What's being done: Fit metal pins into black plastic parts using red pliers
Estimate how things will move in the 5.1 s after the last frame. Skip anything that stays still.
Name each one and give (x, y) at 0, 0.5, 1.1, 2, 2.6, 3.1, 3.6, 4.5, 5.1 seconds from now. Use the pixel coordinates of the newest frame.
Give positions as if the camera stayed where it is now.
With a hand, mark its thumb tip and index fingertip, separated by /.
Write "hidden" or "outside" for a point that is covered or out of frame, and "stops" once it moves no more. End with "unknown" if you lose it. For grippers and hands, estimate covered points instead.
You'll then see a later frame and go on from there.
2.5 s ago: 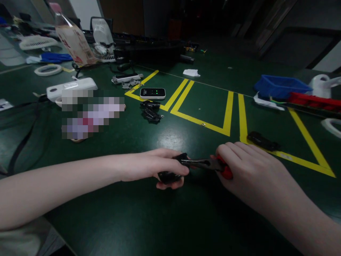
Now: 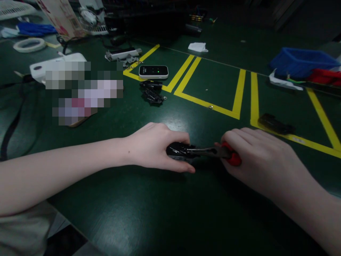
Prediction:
red-handled needle-nose pliers: (221, 152) (222, 151) (223, 151) (216, 154) (220, 148) (226, 145) (221, 144) stops
black plastic part with metal pins: (180, 151) (180, 150) (179, 150) (175, 152) (175, 146) (176, 148) (172, 147) (165, 146) (162, 145)
black plastic part: (276, 124) (276, 124) (276, 124) (276, 124) (276, 124) (276, 124) (276, 124) (272, 126) (281, 136)
left hand: (192, 170)/(182, 152) (193, 167)/(181, 150) (193, 167)/(181, 152) (191, 165)/(180, 152) (185, 159)/(187, 142) (188, 161)/(188, 140) (178, 164)/(185, 137) (176, 155)/(175, 139) (177, 153)/(177, 140)
right hand: (226, 151)/(226, 153) (224, 153)/(226, 153) (227, 153)/(228, 154) (222, 152)/(220, 152) (217, 148)/(219, 146) (222, 145)/(223, 142) (211, 147)/(218, 138) (280, 116)/(278, 115) (303, 146)/(296, 140)

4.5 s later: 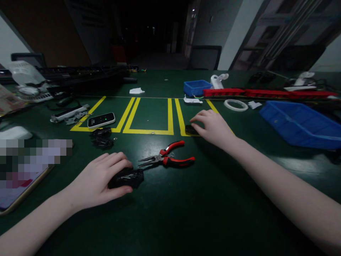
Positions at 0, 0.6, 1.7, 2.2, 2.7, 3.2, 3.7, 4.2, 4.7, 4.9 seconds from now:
black plastic part with metal pins: (127, 178) (123, 179) (127, 190) (127, 182) stops
black plastic part: (194, 130) (204, 134) (226, 153) (266, 182) outside (304, 238) (256, 214) (238, 219) (256, 244) (264, 255)
left hand: (131, 184)/(131, 169) (132, 181)/(132, 169) (141, 190)/(149, 176) unknown
right hand: (189, 126)/(190, 124) (210, 138)/(207, 135) (220, 148)/(221, 146) (271, 184)/(262, 175) outside outside/(284, 228) (271, 231)/(266, 210) (272, 215)/(260, 203) (279, 221)/(269, 216) (283, 201)/(273, 196)

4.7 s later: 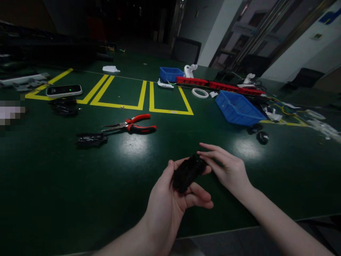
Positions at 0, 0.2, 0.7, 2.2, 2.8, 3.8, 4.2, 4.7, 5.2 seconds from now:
black plastic part: (189, 174) (190, 176) (175, 167) (182, 164) (178, 165) (193, 173) (152, 160) (142, 157) (132, 154)
left hand: (174, 160)/(197, 160) (174, 161)/(201, 162) (163, 158)/(180, 152) (169, 155)/(183, 150) (164, 155)/(184, 152) (191, 170)/(191, 155) (146, 156)/(154, 154) (140, 153)/(146, 148) (127, 149)/(136, 144)
right hand: (203, 157)/(200, 157) (208, 145)/(205, 146) (191, 132)/(194, 139) (184, 180)/(183, 178) (207, 163)/(201, 152) (213, 153)/(209, 151) (182, 200)/(167, 186) (172, 189)/(157, 181) (164, 190)/(150, 183)

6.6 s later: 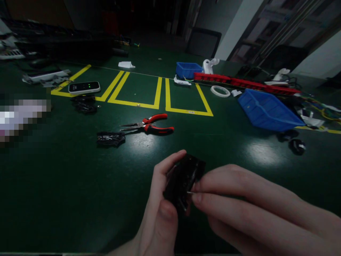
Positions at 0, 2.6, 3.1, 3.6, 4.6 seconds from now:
black plastic part: (183, 181) (195, 204) (198, 204) (185, 182) (171, 165)
left hand: (160, 187)/(177, 154) (192, 203)/(177, 168) (203, 213)/(183, 177) (181, 175)/(176, 153) (173, 166)/(177, 162)

